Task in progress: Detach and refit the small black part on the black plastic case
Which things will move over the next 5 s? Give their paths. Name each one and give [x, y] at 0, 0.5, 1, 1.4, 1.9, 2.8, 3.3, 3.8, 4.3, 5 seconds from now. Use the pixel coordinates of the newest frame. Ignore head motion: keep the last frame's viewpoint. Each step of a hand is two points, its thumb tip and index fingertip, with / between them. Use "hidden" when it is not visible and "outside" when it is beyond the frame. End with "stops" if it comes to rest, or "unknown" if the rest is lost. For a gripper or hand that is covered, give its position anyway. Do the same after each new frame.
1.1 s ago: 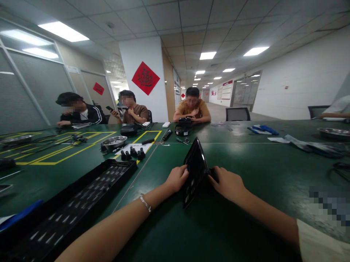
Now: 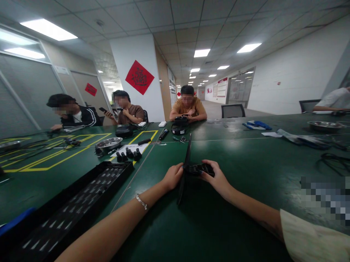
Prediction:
black plastic case: [185, 170] [183, 169] [196, 171] [191, 171] stops
right hand: [202, 171]/[202, 162] [200, 173]/[203, 164] [202, 172]/[203, 161] [204, 169]/[205, 157] [206, 163]/[202, 163] stops

